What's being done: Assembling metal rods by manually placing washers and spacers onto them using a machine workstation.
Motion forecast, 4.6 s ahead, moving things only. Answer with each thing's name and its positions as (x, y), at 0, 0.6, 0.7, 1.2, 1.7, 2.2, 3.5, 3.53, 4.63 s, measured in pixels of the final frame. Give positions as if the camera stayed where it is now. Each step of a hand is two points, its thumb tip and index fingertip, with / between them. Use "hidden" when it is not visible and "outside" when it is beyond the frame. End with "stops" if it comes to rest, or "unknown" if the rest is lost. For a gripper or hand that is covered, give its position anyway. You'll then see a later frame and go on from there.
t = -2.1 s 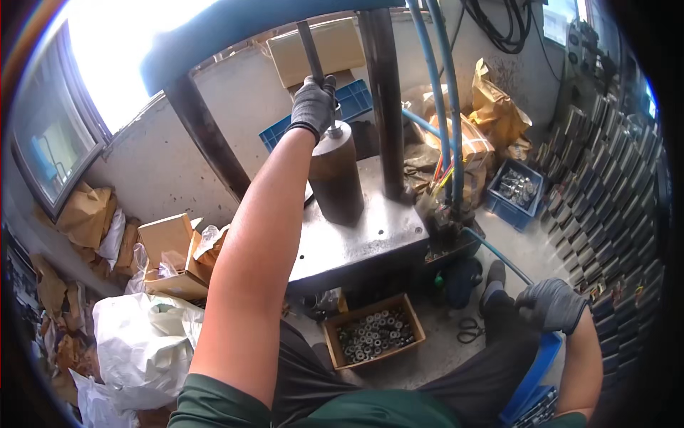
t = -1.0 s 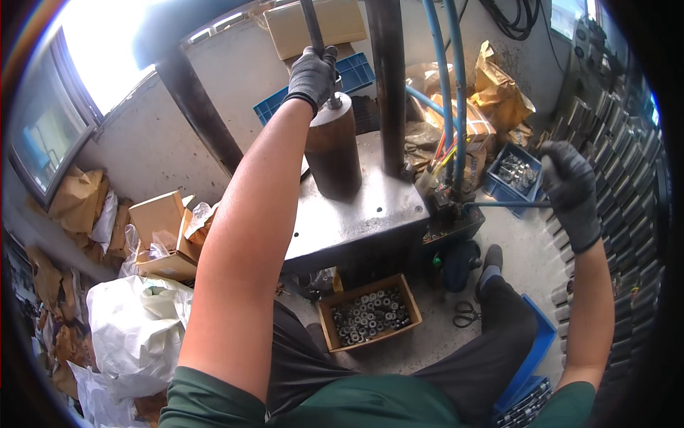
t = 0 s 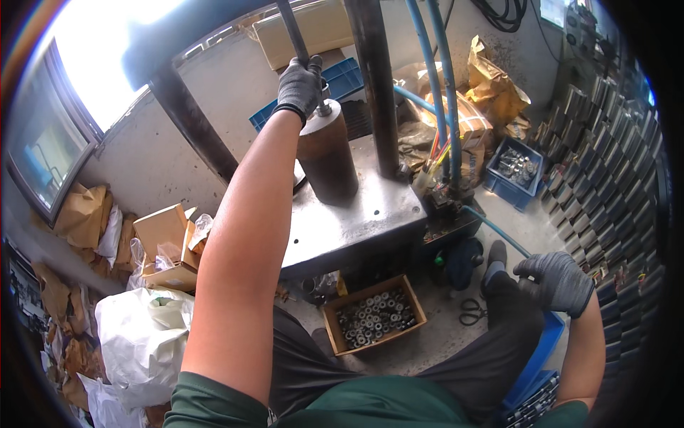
blue press lever with ball knob: (502, 233) (505, 237) (506, 236) (508, 195) (504, 169) (508, 215) (514, 220) stops
dark steel pressing tube: (294, 34) (295, 34) (296, 34) (294, 36) (298, 39) (309, 198) (335, 225) stops
steel shaft fitted with rotor: (323, 104) (323, 103) (324, 104) (322, 104) (340, 151) (364, 216) (362, 296) (364, 295) (564, 341)
left hand: (319, 55)/(313, 65) (320, 56)/(313, 64) (321, 56)/(314, 65) (317, 56)/(311, 64) (321, 65)/(316, 70) (342, 205)/(355, 193) (380, 294)/(380, 293) (382, 294)/(386, 292) (379, 316)/(386, 306)
right hand: (523, 287)/(520, 274) (529, 291)/(524, 282) (529, 285)/(522, 275) (537, 142)/(535, 132) (521, 96)/(520, 94) (544, 205)/(538, 190) (381, 289)/(363, 290) (386, 287)/(367, 287) (574, 330)/(570, 333)

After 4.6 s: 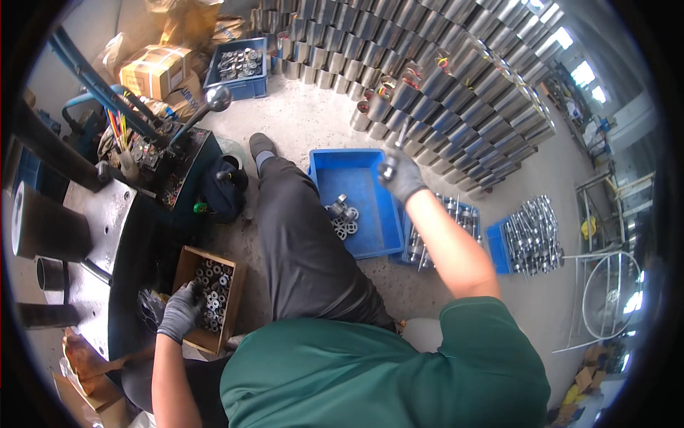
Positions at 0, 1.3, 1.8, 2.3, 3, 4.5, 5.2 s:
steel shaft fitted with rotor: (391, 164) (421, 203) (422, 201) (416, 200) hidden hidden hidden
left hand: (202, 298)/(199, 285) (204, 310)/(199, 297) (204, 310)/(198, 300) (202, 314)/(195, 306) (108, 329)/(96, 314) (265, 363)/(256, 375) (261, 368)/(256, 373)
right hand: (392, 147)/(390, 153) (416, 210)/(415, 200) (417, 218)/(417, 205) (409, 217)/(410, 205) (288, 131)/(295, 124) (241, 145)/(265, 147) (263, 154)/(272, 142)

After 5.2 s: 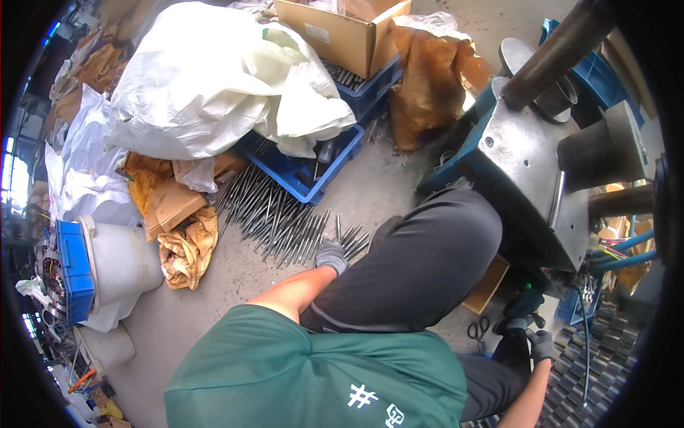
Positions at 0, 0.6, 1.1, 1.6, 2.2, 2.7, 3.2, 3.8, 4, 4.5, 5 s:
bunch of steel rods: (344, 241) (336, 235) (339, 223) (478, 116) (545, 163) (548, 168) stops
round metal rotor with holes: hidden hidden hidden hidden hidden hidden hidden hidden hidden (454, 374) (507, 418)
left hand: (340, 255)/(333, 243) (335, 246)/(333, 242) (344, 235)/(342, 233) (454, 136)/(457, 122) (532, 153)/(517, 125) (515, 140)/(512, 120) (518, 131)/(516, 116) (506, 116)/(503, 98) (505, 114)/(503, 98) (510, 122)/(511, 104) (516, 130)/(519, 115)
right hand: (526, 332)/(531, 341) (523, 331)/(522, 333) (517, 314)/(515, 317) (509, 325)/(511, 316) (509, 327)/(512, 317) (514, 334)/(517, 324) (500, 372)/(498, 370) (442, 372)/(443, 375) (442, 372)/(445, 373) (447, 378)/(447, 379) (506, 416)/(503, 420)

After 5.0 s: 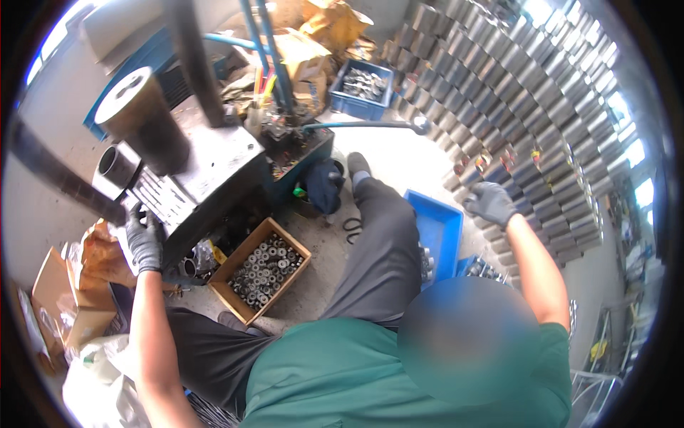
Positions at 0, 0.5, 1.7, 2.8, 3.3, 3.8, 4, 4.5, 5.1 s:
round metal rotor with holes: (470, 199) (304, 235) (125, 95) (128, 85) stops
left hand: (147, 211)/(139, 202) (274, 260)/(262, 229) (281, 259)/(279, 252) (279, 279)/(283, 274) (255, 250)/(256, 247) (266, 254)/(267, 251) (269, 257)/(270, 253) (270, 261)/(273, 257) (277, 266)/(276, 261)
right hand: (466, 203)/(473, 203) (311, 237)/(298, 204) (136, 96)/(128, 92) (277, 251)/(270, 243) (267, 272)/(266, 266) unknown

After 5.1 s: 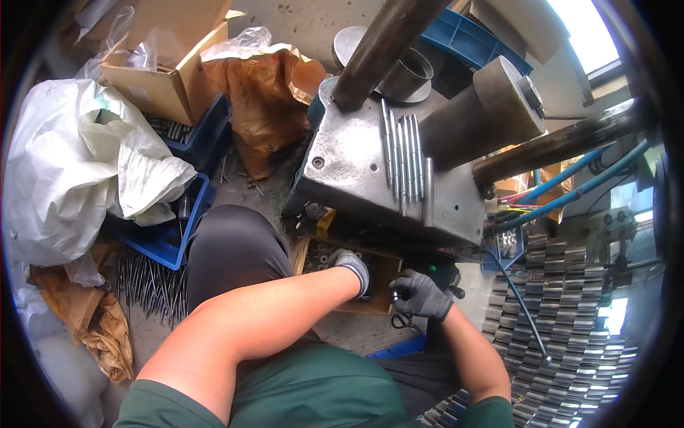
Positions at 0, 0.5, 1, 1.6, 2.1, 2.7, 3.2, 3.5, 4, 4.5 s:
handful of steel spacers: (398, 294) (458, 187) (453, 186) stops
single steel rod: (386, 143) (386, 143) (386, 143) (386, 143) (386, 143) (380, 141) (373, 164) (358, 137) (327, 123) (411, 273)
single steel spacer: hidden hidden hidden hidden hidden (424, 290) (423, 286) (420, 282) (415, 280) (428, 267)
left hand: (359, 285)/(355, 276) (354, 286)/(358, 280) (358, 289)/(360, 281) (361, 282)/(360, 278) (366, 289)/(363, 282) (378, 199)/(381, 171) (365, 182)/(372, 178) (363, 138)/(362, 126) (354, 151)/(348, 135) (402, 298)/(397, 291)
right hand: (398, 301)/(392, 287) (459, 191)/(464, 178) (453, 208)/(457, 196) (468, 188)/(465, 172) (458, 239)/(466, 228) (428, 293)/(435, 283) (421, 293)/(425, 280) (417, 289)/(420, 279) (415, 286)/(417, 277) (435, 276)/(436, 265)

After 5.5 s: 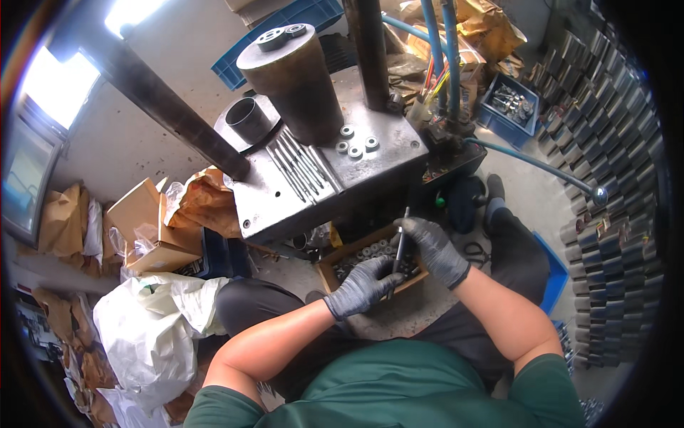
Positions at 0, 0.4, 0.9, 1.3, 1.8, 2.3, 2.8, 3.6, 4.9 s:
dark steel pressing tube: (327, 169) (327, 169) (327, 169) (327, 169) (327, 169) (327, 169) (327, 169) (298, 156) (177, 30)
single steel rod: (400, 249) (400, 249) (400, 249) (400, 249) (398, 250) (393, 257) (363, 234) (329, 208) (245, 47)
single steel spacer: (403, 227) (403, 228) (404, 229) (402, 231) (398, 234) (394, 241) (353, 215) (323, 196) (224, 31)
left hand: (402, 275)/(401, 273) (401, 275)/(401, 272) (402, 276)/(400, 267) (402, 276)/(402, 270) (402, 275)/(401, 272) (399, 281)/(402, 271) (379, 245)/(381, 245) (347, 216)/(345, 208) (242, 28)/(243, 28)
right hand: (405, 221)/(396, 225) (405, 223)/(392, 222) (402, 225)/(392, 221) (403, 223)/(391, 222) (396, 234)/(385, 229) (391, 241)/(379, 238) (414, 222)/(401, 217) (398, 229)/(395, 222) (378, 250)/(377, 239)

